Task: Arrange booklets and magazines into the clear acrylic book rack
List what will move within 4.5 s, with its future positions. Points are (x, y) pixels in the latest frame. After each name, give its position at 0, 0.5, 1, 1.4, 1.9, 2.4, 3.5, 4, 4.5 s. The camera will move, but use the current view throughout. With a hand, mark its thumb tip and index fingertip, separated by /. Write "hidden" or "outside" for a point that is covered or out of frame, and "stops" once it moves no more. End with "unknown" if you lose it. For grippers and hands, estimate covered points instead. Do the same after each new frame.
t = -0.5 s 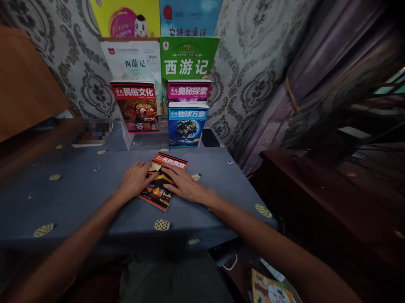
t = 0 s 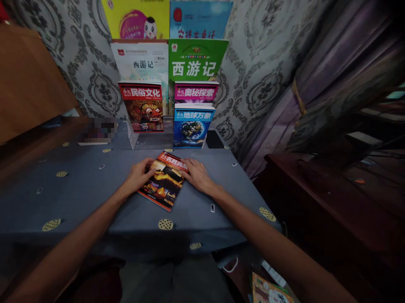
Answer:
red and black paperback book (名胜典故): (165, 180) (163, 181) (164, 175) (172, 157) (175, 187) stops
left hand: (156, 169)/(156, 163) (160, 173)/(161, 167) (158, 168)/(158, 157) (157, 156)/(158, 145) (155, 180)/(165, 181) (153, 181)/(162, 182) (165, 193)/(168, 181) unknown
right hand: (180, 170)/(179, 160) (180, 170)/(179, 160) (182, 162)/(182, 155) (182, 166)/(179, 161) (198, 185)/(181, 182) (167, 175)/(159, 167) (193, 218)/(176, 206) (190, 199)/(178, 189) (187, 173)/(181, 165)

